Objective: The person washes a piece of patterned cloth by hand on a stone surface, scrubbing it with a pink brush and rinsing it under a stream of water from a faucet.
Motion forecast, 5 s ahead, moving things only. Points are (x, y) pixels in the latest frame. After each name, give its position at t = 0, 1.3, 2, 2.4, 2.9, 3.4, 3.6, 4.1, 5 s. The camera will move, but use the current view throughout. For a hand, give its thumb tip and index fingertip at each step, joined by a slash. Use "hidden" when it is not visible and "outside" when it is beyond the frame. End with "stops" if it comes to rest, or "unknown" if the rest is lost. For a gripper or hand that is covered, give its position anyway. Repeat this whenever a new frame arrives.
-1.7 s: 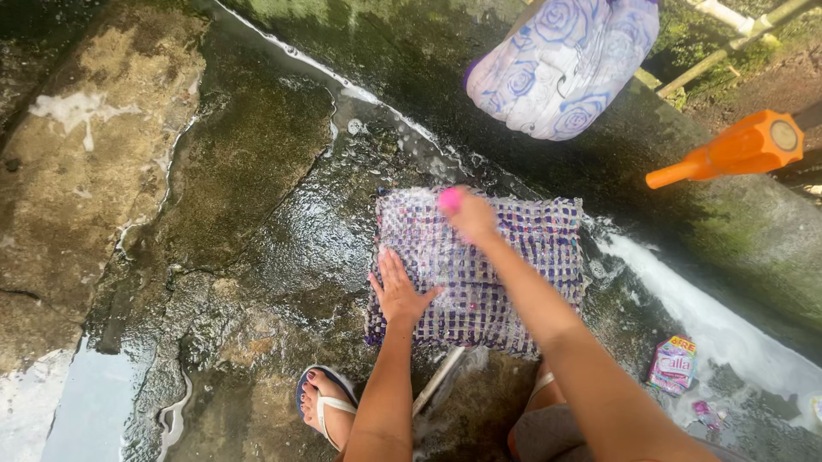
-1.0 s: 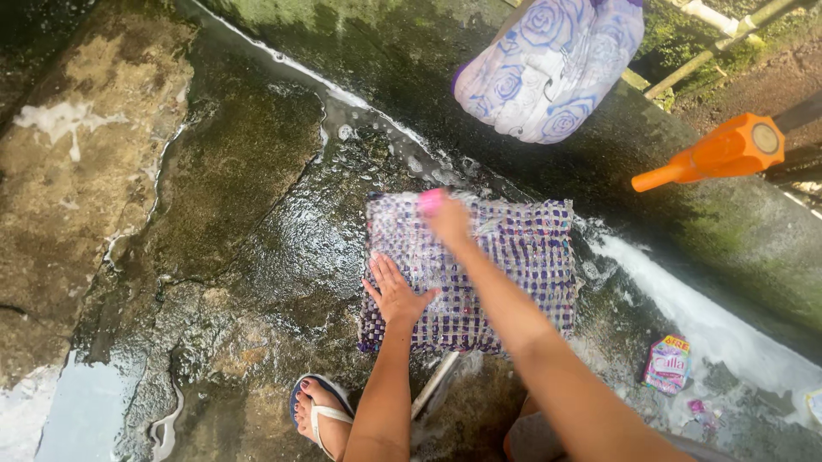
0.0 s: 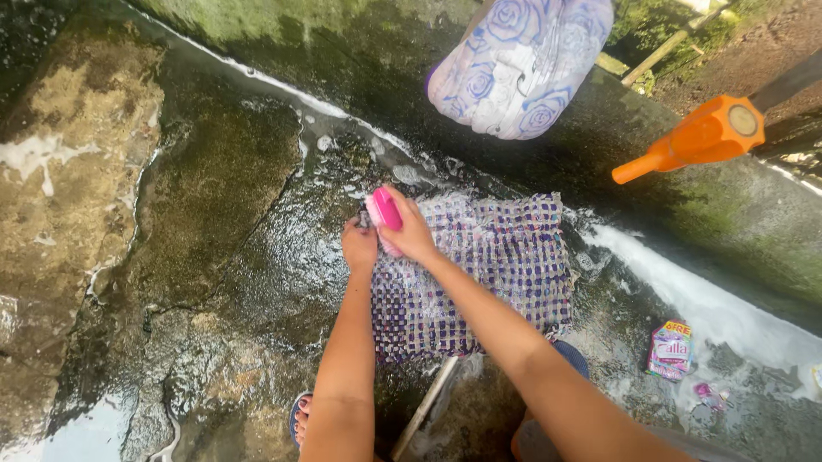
pink scrub brush: (384, 209) (457, 206) (451, 223) (489, 208) (371, 293) (377, 266) (383, 338) (384, 298) (410, 260)
purple and white woven cloth: (470, 277) (453, 269) (456, 288) (456, 282) (463, 282) stops
left hand: (373, 224)/(357, 216) (343, 240)/(335, 234) (346, 238)/(338, 232) (344, 226)/(340, 222) (357, 232)/(353, 229) (356, 226)/(352, 222) (355, 222)/(351, 218) (359, 230)/(351, 227) (367, 240)/(358, 237)
right hand: (382, 230)/(390, 187) (451, 222)/(444, 202) (446, 237)/(450, 221) (476, 231)/(473, 197) (391, 309)/(362, 282) (387, 291)/(372, 273) (398, 334)/(371, 314) (403, 311)/(378, 293) (407, 296)/(401, 256)

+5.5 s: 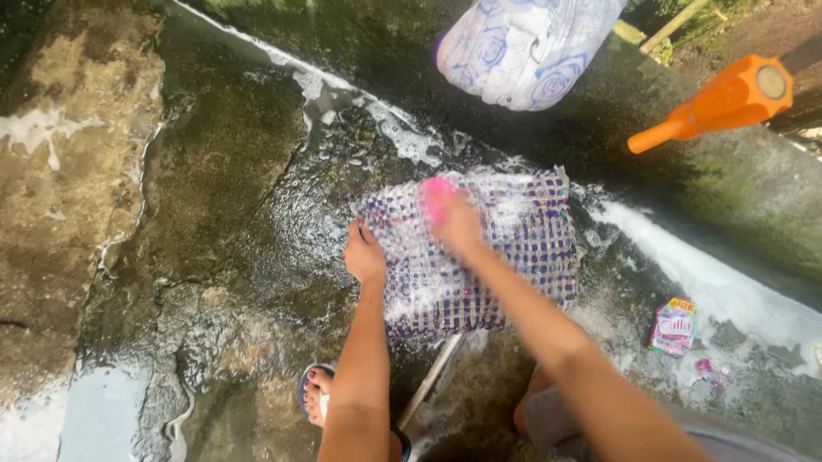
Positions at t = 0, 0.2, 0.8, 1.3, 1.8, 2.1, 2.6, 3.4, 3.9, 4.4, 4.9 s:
pink scrub brush: (438, 199) (425, 205) (488, 173) (505, 180) (513, 182) (440, 217) (411, 233) (477, 162) (512, 163) (512, 186) (504, 193)
purple and white woven cloth: (473, 253) (467, 256) (466, 255) (462, 258) (464, 253) (466, 253) (479, 247) (465, 249) (467, 245) (461, 252) (456, 253)
left hand: (363, 229)/(356, 224) (358, 233)/(353, 228) (355, 228)/(352, 230) (350, 220)/(348, 218) (349, 213)/(347, 211) (350, 217)/(348, 214) (373, 230)/(359, 213) (358, 236)/(353, 235) (359, 224)/(354, 225) (361, 209)/(349, 205) (361, 232)/(349, 226)
right hand: (438, 208)/(430, 185) (427, 218)/(415, 196) (471, 199)/(465, 170) (488, 207)/(484, 176) (487, 204)/(482, 180) (439, 238)/(422, 216) (417, 253)/(407, 226) (454, 187)/(456, 162) (483, 183)/(480, 158) (489, 214)/(496, 180) (497, 214)/(488, 178)

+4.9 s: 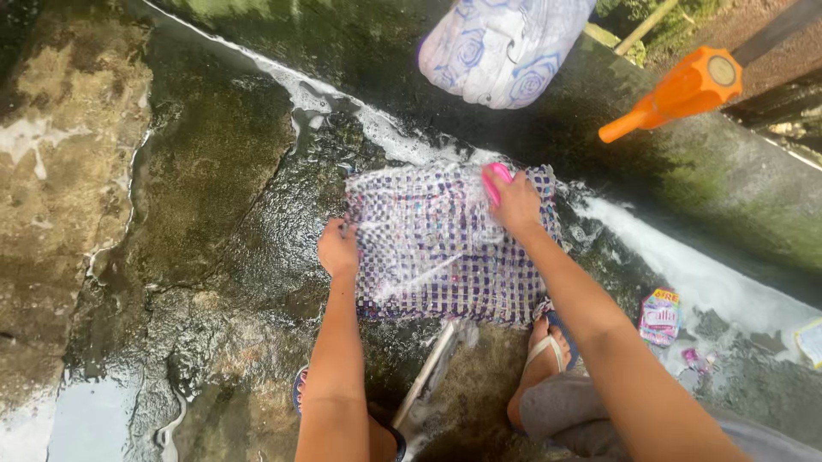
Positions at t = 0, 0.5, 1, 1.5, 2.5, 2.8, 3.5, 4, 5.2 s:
pink scrub brush: (496, 182) (387, 278) (380, 270) (386, 330) (410, 347) (433, 306) (470, 267) (452, 248) (561, 190)
purple and white woven cloth: (450, 244) (458, 243) (464, 243) (460, 261) (465, 246) (466, 249) (468, 243) (475, 235) (467, 233)
left hand: (356, 224)/(343, 219) (363, 221)/(351, 204) (394, 232)/(387, 223) (405, 255)/(380, 250) (409, 246)/(384, 240) (414, 248)/(385, 241) (445, 265)/(435, 237) (443, 269)/(439, 240) (475, 163)/(456, 148)
right hand: (488, 203)/(479, 168) (404, 282)/(380, 263) (384, 273)/(374, 269) (390, 326)/(369, 313) (417, 325)/(402, 323) (456, 307)/(428, 289) (479, 300)/(469, 260) (481, 229)/(472, 209) (549, 192)/(578, 170)

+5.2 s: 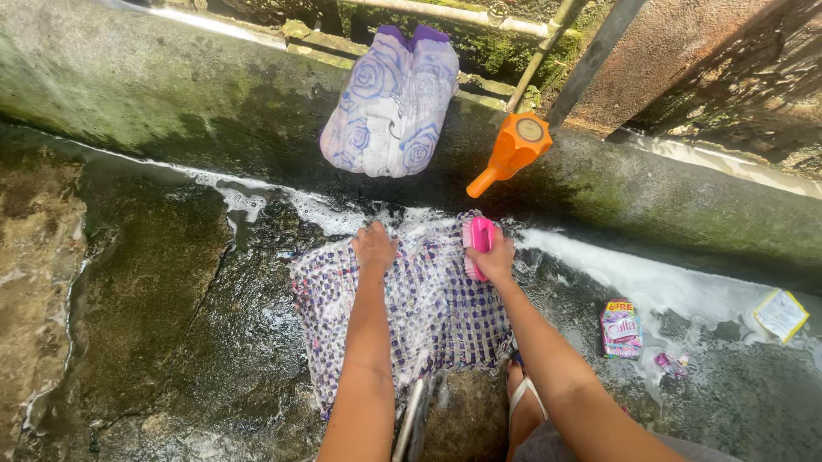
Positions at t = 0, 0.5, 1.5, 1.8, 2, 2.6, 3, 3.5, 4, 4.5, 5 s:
pink scrub brush: (479, 246) (457, 256) (408, 308) (434, 267) (446, 266) (490, 262) (484, 292) (461, 300) (486, 277) (525, 275) (550, 253)
purple and white woven cloth: (405, 305) (413, 338) (412, 333) (409, 344) (410, 335) (417, 343) (412, 329) (401, 341) (414, 317) (406, 316) (437, 336)
left hand: (397, 239)/(378, 229) (393, 320)/(386, 315) (403, 307)/(407, 306) (395, 310)/(395, 300) (389, 315)/(392, 304) (451, 285)/(427, 281) (443, 274)/(441, 268) (433, 319)/(446, 301) (430, 335)/(448, 306) (394, 338)/(414, 307) (351, 341)/(361, 335)
right hand: (469, 251)/(488, 226) (449, 275)/(465, 234) (420, 325)/(401, 303) (450, 289)/(427, 267) (450, 285)/(434, 273) (485, 275)/(487, 247) (486, 306)/(478, 269) (458, 319)/(432, 293) (487, 301)/(454, 276) (519, 295)/(492, 270) (554, 274)/(541, 253)

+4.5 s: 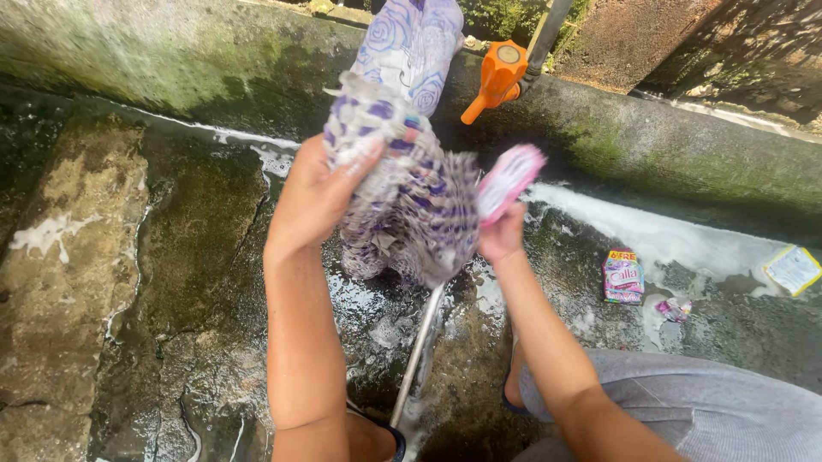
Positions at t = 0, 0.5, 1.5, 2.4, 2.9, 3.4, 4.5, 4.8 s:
pink scrub brush: (509, 182) (538, 176) (410, 241) (397, 244) (424, 219) (447, 215) (444, 208) (462, 200)
purple and white woven cloth: (401, 190) (437, 249) (439, 247) (432, 254) (425, 253) (409, 256) (442, 245) (430, 242)
left hand: (378, 147)/(394, 134) (363, 248)/(372, 250) (366, 271)/(373, 266) (359, 274)/(347, 278) (352, 269)/(336, 274) (338, 264)/(332, 264) (392, 259)/(389, 266) (389, 270)/(384, 258)
right hand: (503, 198)/(482, 181) (540, 192)/(531, 179) (416, 258)/(396, 246) (405, 256)/(395, 244) (429, 238)/(422, 219) (451, 232)/(449, 218) (448, 238)/(438, 210) (461, 227)/(454, 208)

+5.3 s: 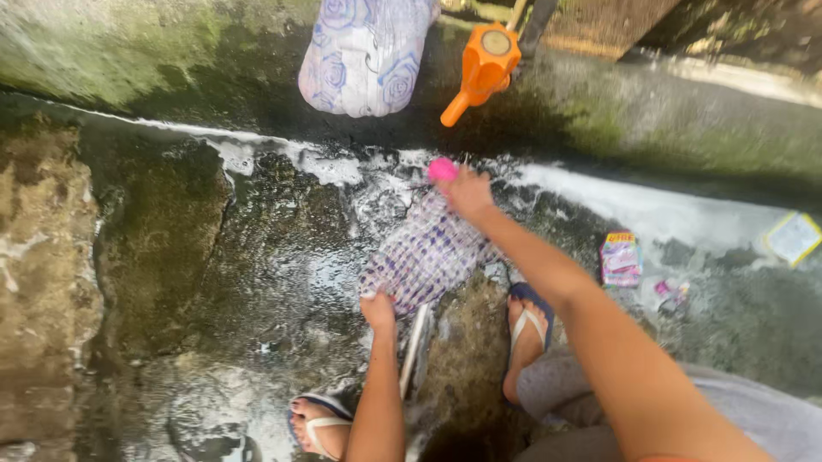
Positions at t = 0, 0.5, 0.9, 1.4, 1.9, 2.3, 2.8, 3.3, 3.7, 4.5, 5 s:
pink scrub brush: (444, 175) (461, 189) (490, 193) (531, 202) (505, 228) (538, 188) (461, 212) (425, 230) (465, 201) (485, 211) (470, 205)
purple and white woven cloth: (426, 250) (426, 252) (421, 250) (426, 251) (427, 258) (427, 256) (455, 242) (457, 237) (452, 236) (451, 245) (458, 231)
left hand: (383, 288)/(385, 288) (357, 283)/(344, 274) (348, 293)/(328, 287) (478, 219)/(496, 191) (448, 231)/(458, 215) (412, 252)/(414, 221) (405, 261)/(395, 254) (406, 248)/(400, 242) (393, 250)/(384, 243) (384, 245)/(376, 238) (385, 245)/(376, 235)
right hand: (442, 223)/(429, 203) (457, 216)/(444, 192) (482, 216)/(478, 190) (523, 208)/(525, 197) (500, 237)/(499, 219) (534, 204)/(544, 168) (456, 235)/(469, 204) (435, 249)/(424, 219) (468, 227)/(464, 194) (468, 242)/(469, 208) (462, 238)/(460, 211)

